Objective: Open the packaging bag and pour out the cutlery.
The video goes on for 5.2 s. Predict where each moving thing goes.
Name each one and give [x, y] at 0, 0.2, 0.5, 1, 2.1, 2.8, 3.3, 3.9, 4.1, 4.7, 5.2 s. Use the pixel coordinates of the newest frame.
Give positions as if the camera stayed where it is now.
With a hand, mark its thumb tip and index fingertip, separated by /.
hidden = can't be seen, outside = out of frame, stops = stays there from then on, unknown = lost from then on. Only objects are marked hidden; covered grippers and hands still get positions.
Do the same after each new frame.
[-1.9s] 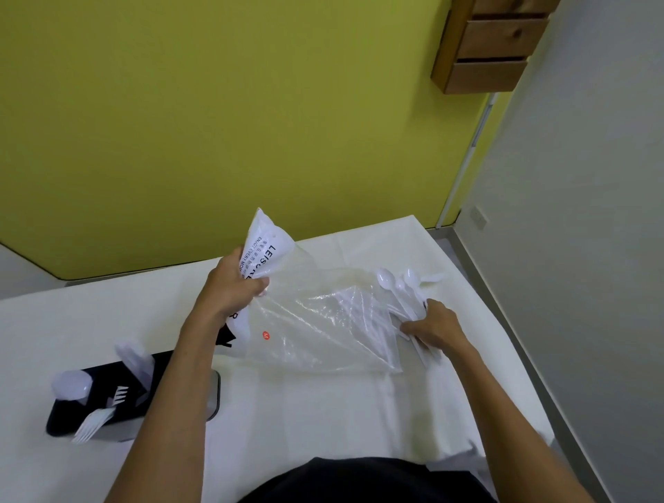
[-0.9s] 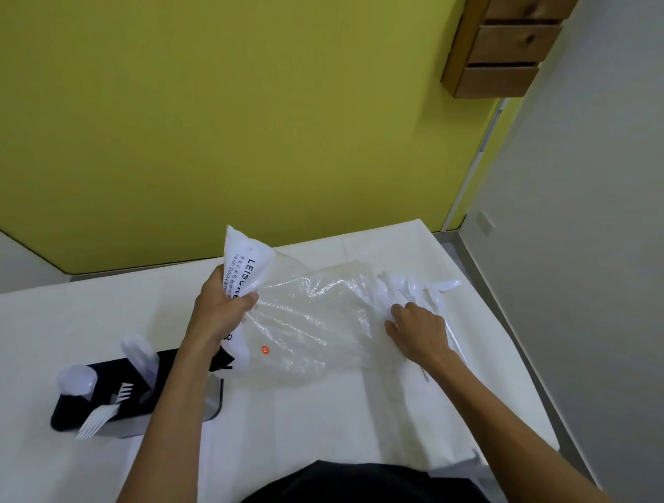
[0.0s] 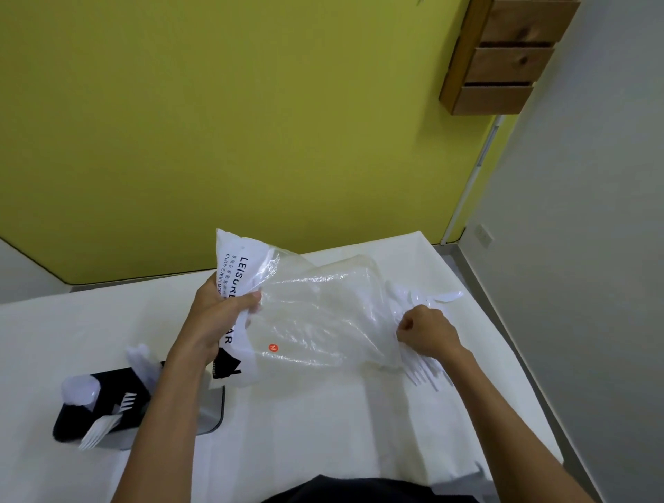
clear plastic packaging bag: [303, 311] [292, 310] [310, 317] [332, 342] [343, 330] [351, 339] [357, 354] [331, 344] [357, 352] [274, 322] [221, 316]
handful of white plastic cutlery: hidden hidden hidden hidden [330, 326] [323, 339] [326, 361] [342, 355] [347, 353] [388, 329] hidden
left hand: [262, 296]/[254, 280] [250, 300]/[244, 286] [270, 303]/[264, 289] [263, 295]/[278, 306] [300, 300]/[293, 293] [283, 312]/[292, 312] [302, 307]/[281, 321] [268, 295]/[253, 321] [304, 323]/[297, 314] [225, 293]/[212, 278] [191, 280]/[182, 264]
right hand: [405, 334]/[405, 339] [397, 326]/[404, 330] [385, 325]/[371, 318] [369, 308]/[349, 341] [335, 340]/[330, 339] [325, 324]/[311, 334] [316, 327]/[303, 341] unknown

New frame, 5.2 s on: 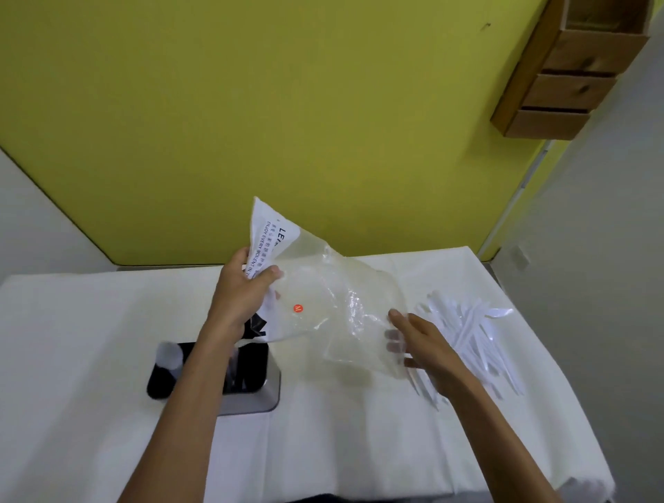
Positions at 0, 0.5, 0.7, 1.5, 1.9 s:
clear plastic packaging bag: [324, 301] [48, 287] outside [3, 386] outside
left hand: [280, 268]/[272, 253] [36, 286]/[26, 275] outside [103, 368]/[95, 347] [223, 291]/[223, 275]
right hand: [394, 311]/[386, 322] [207, 256]/[202, 262] [115, 267]/[115, 272] [150, 313]/[152, 298] [247, 290]/[249, 276]

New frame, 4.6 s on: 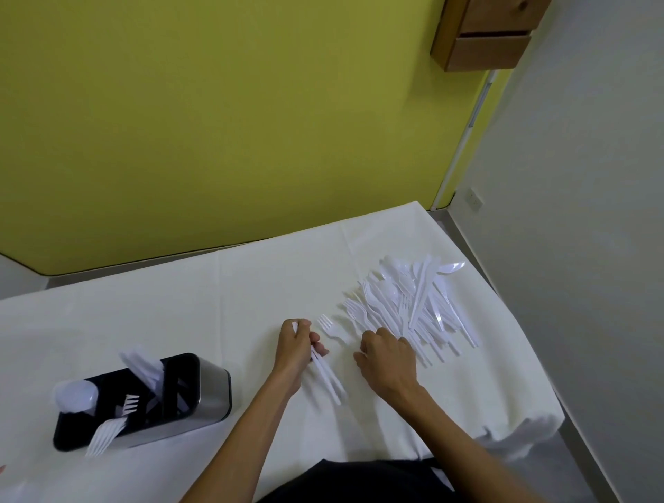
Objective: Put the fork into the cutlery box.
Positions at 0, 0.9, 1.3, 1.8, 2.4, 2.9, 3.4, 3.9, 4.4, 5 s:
bunch of white plastic forks: [320, 363] [324, 364] [333, 359] [325, 358] [318, 361] [329, 317] [199, 322] [36, 392] [99, 392] [106, 402]
left hand: [305, 321]/[310, 328] [327, 306]/[336, 322] [322, 322]/[327, 325] [333, 315]/[327, 325] [315, 308]/[318, 325] [309, 284]/[313, 288] [166, 276]/[188, 303] [20, 341]/[41, 361] [121, 364]/[112, 342] [93, 363]/[78, 331]
right hand: [361, 348]/[369, 353] [347, 347]/[349, 361] [383, 341]/[381, 344] [345, 344]/[353, 352] [355, 347]/[354, 354] [372, 316]/[353, 329] [238, 335]/[223, 339] [182, 358]/[171, 354] [183, 359]/[169, 366] [185, 359]/[170, 359]

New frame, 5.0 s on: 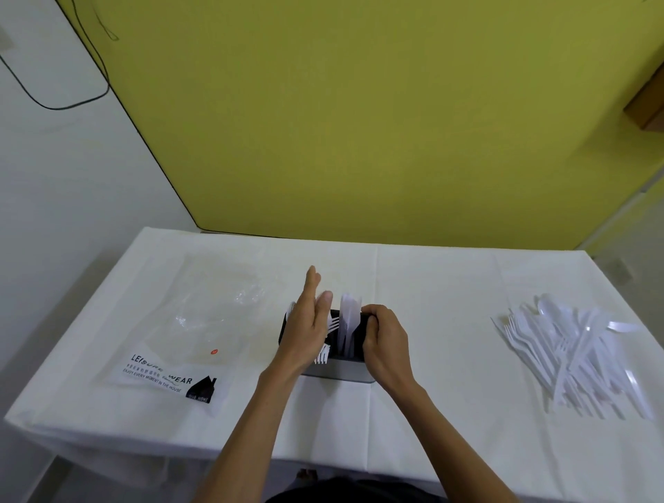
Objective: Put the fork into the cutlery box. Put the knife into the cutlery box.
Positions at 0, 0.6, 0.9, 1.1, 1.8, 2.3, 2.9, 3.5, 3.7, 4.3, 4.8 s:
bunch of white plastic forks: [328, 327] [327, 318] [329, 315] [328, 324] [326, 317] [316, 319] stops
bunch of white plastic forks: hidden hidden hidden hidden hidden hidden hidden [502, 351] [496, 358] [488, 360] [484, 363]
left hand: [326, 295]/[314, 268] [345, 308]/[341, 294] [344, 307]/[336, 289] [345, 300]/[332, 282] [335, 314]/[330, 295] [376, 286]/[385, 280] [491, 358]/[505, 362] [498, 337]/[491, 348] [482, 333]/[482, 335] [501, 327]/[500, 338] [473, 338]/[478, 330]
right hand: [376, 318]/[361, 314] [375, 321]/[361, 316] [375, 321]/[362, 314] [376, 322]/[363, 315] [376, 322]/[360, 317] [400, 312]/[389, 304] [544, 378]/[540, 361] [515, 371]/[517, 368] [528, 356]/[532, 349] [519, 357]/[516, 366] [554, 367]/[563, 369]

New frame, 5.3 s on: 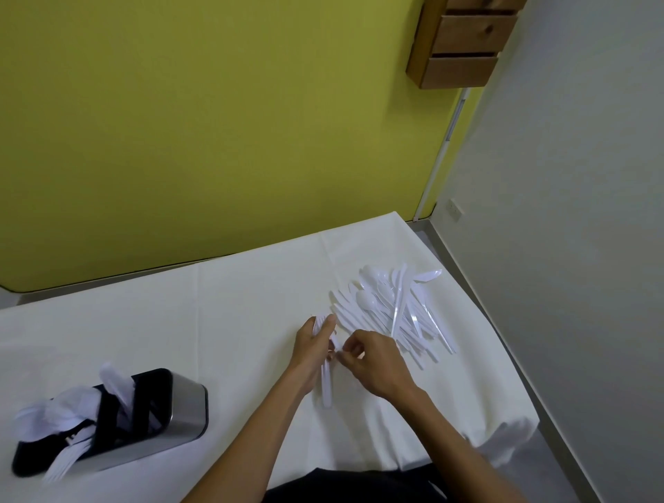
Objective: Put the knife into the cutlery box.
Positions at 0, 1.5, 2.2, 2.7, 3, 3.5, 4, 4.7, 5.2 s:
pile of white plastic cutlery: [389, 311] [383, 314] [382, 313] [379, 317] [370, 319] [365, 326] stops
bunch of white plastic forks: [325, 361] [318, 366] [319, 355] [330, 366] [333, 366] [314, 366] [327, 355] [340, 354] [344, 349]
left hand: [332, 316]/[332, 332] [323, 330]/[328, 331] [315, 309]/[318, 317] [330, 322]/[343, 320] [344, 319]/[358, 312] [326, 320]/[339, 310] [333, 307]/[346, 305] [337, 316]/[343, 320] [341, 289]/[345, 306]
right hand: [340, 348]/[347, 346] [376, 326]/[388, 302] [366, 328]/[391, 301] [375, 320]/[386, 299] [368, 326]/[363, 310] [401, 324]/[399, 327] [416, 329]/[413, 338] [396, 336]/[405, 338] [368, 332]/[365, 346]

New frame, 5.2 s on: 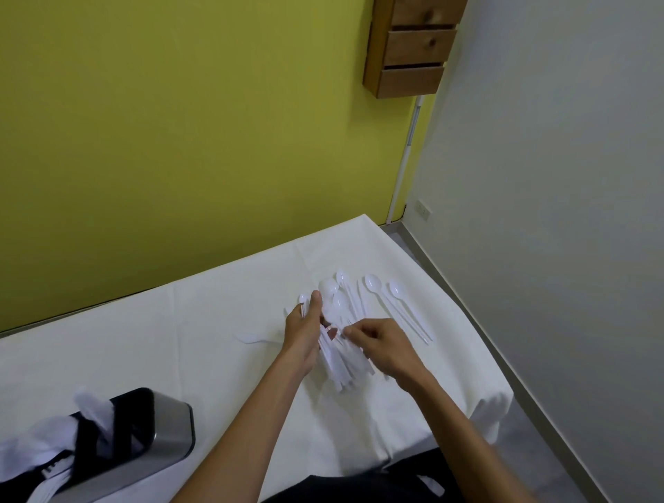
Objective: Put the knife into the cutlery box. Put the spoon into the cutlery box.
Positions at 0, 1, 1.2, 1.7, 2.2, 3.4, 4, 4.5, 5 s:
bunch of white plastic forks: [326, 347] [13, 412] outside outside [48, 452] [49, 461] stops
white plastic knife: [265, 341] [265, 341] [265, 341] [265, 341] [265, 341] [265, 341] [265, 341] [265, 341] [279, 365]
left hand: [317, 290]/[324, 306] outside outside outside [75, 452]/[16, 416] [116, 410]/[95, 379] [280, 385]/[286, 374] [297, 365]/[301, 360] [263, 339]/[271, 337]
right hand: [346, 328]/[345, 341] [145, 397]/[140, 387] [129, 425]/[128, 396] [136, 424]/[137, 385] [138, 423]/[133, 389] [143, 416]/[138, 414] [325, 353]/[324, 335] [343, 348]/[345, 358] [311, 342]/[320, 339]

